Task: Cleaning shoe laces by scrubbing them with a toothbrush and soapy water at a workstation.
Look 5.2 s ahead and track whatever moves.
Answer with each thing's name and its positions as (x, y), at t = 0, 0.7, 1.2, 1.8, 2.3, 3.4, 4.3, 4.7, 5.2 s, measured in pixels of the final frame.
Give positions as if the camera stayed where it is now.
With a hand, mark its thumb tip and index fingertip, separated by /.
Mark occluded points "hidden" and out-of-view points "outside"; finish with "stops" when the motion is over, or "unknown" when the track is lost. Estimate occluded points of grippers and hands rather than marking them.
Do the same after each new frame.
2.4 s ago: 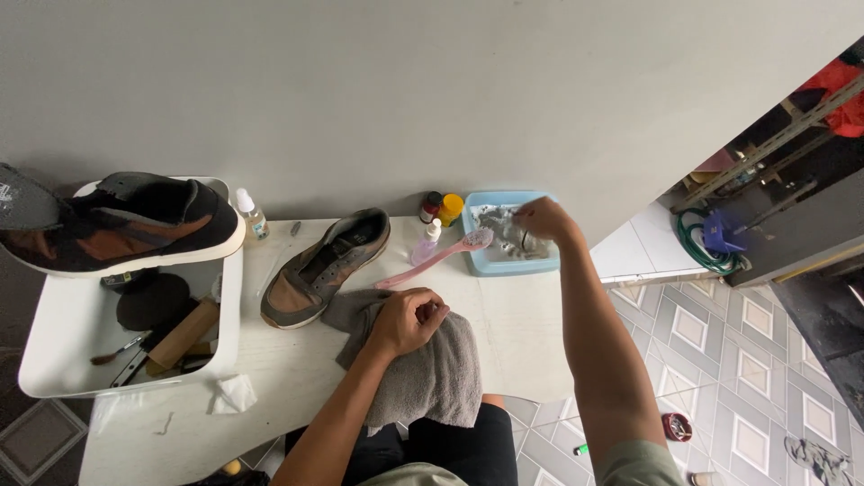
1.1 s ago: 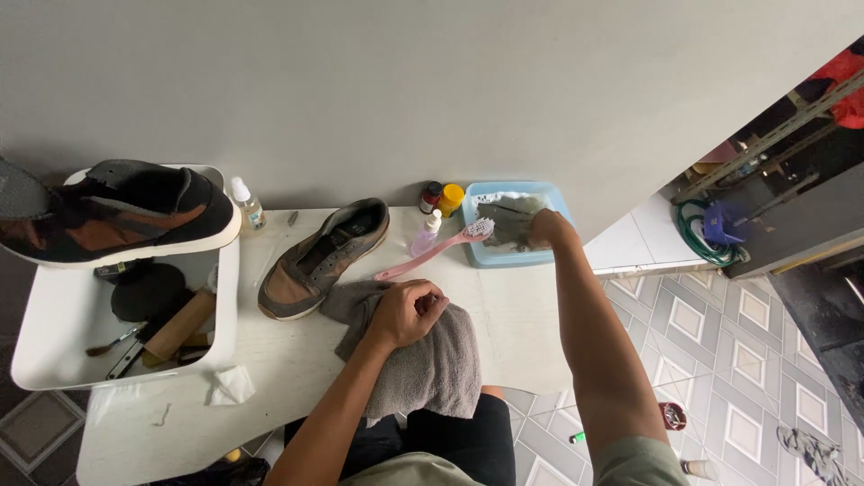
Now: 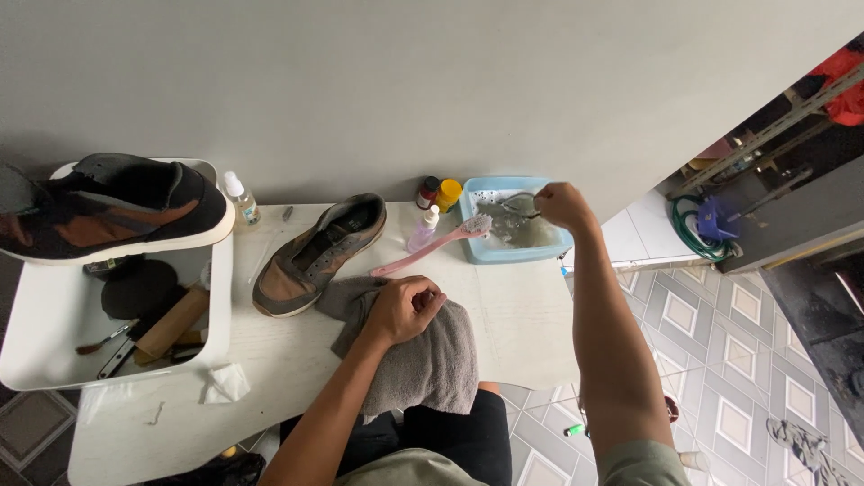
black shoelace: (516, 207) (519, 223) (503, 216) (511, 226) (513, 215) (515, 218) (510, 227) (506, 234) (499, 268)
grey towel: (419, 351) (419, 351) (419, 351) (419, 351) (419, 351) (417, 336) (456, 326) (455, 326) (445, 317)
left hand: (442, 296)/(439, 300) (440, 295)/(439, 300) (441, 296)/(438, 301) (442, 296)/(439, 301) (441, 294)/(438, 300) (413, 385)/(380, 343) (454, 374)/(436, 344) (461, 358)/(453, 349) (466, 331)/(476, 331)
right hand: (538, 201)/(536, 201) (542, 220)/(535, 216) (507, 231)/(516, 232) (515, 221)/(517, 216) (523, 223)/(523, 204) (532, 233)/(528, 226) (529, 242)/(526, 237) (520, 255)/(517, 248) (482, 312)/(489, 300)

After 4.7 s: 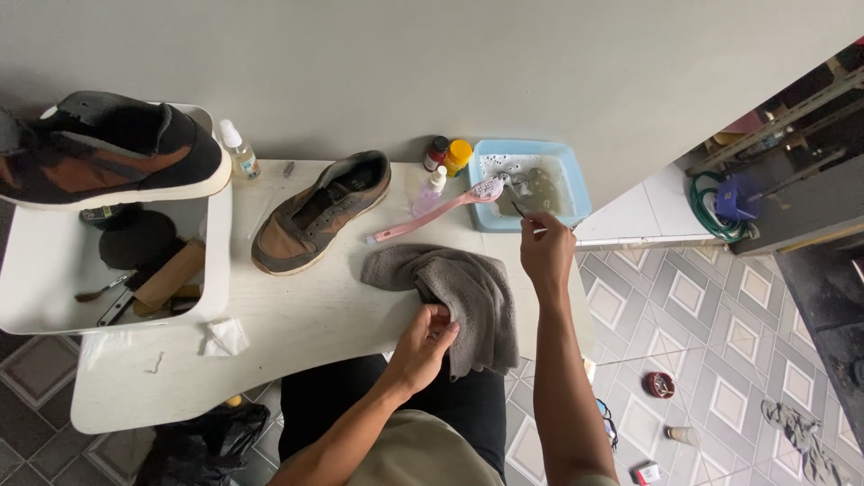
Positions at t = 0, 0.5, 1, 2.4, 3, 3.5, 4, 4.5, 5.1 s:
black shoelace: (514, 200) (505, 234) (487, 241) (488, 242) (483, 243) (483, 243) (482, 244) (481, 247) (484, 251)
left hand: (460, 325)/(453, 315) (466, 297)/(477, 298) (484, 296)/(487, 292) (489, 294)/(495, 306) (476, 285)/(490, 292) (475, 298)/(485, 305) (475, 295)/(482, 307) (471, 288)/(486, 301) (472, 291)/(482, 312)
right hand: (528, 223)/(525, 216) (485, 279)/(492, 268) (482, 300)/(484, 289) (499, 314)/(493, 330) (490, 348)/(503, 340) (477, 326)/(480, 331) (470, 327)/(489, 328) (495, 336)/(505, 320) (484, 320)/(482, 329)

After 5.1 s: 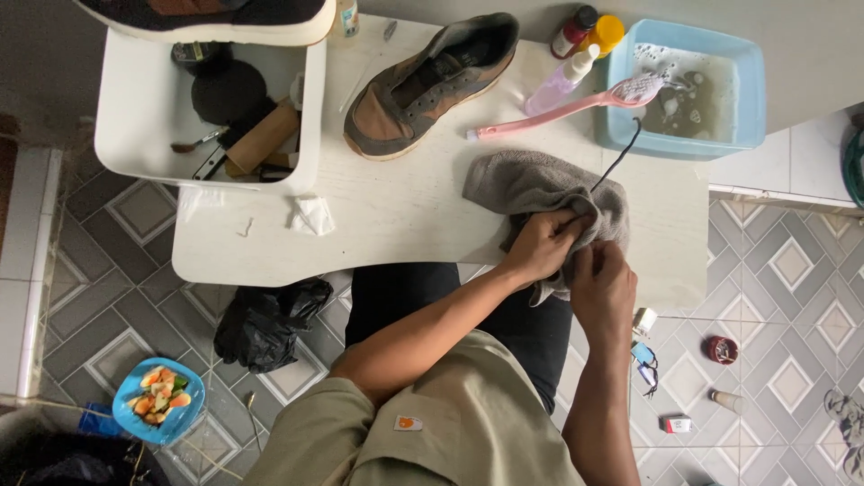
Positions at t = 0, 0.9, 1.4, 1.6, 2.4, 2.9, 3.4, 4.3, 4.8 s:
left hand: (584, 213)/(589, 238) (577, 217)/(564, 243) (577, 219)/(575, 241) (574, 216)/(584, 222) (579, 217)/(568, 242) (575, 217)/(585, 227) (582, 220)/(581, 241) (580, 216)/(586, 232) (583, 220)/(587, 233)
right hand: (589, 249)/(582, 257) (605, 340)/(599, 338) (579, 249)/(576, 255) (577, 271)/(567, 275) (604, 352)/(615, 341) (579, 247)/(574, 270) (569, 322)/(575, 348) (598, 309)/(603, 296) (576, 268)/(571, 288)

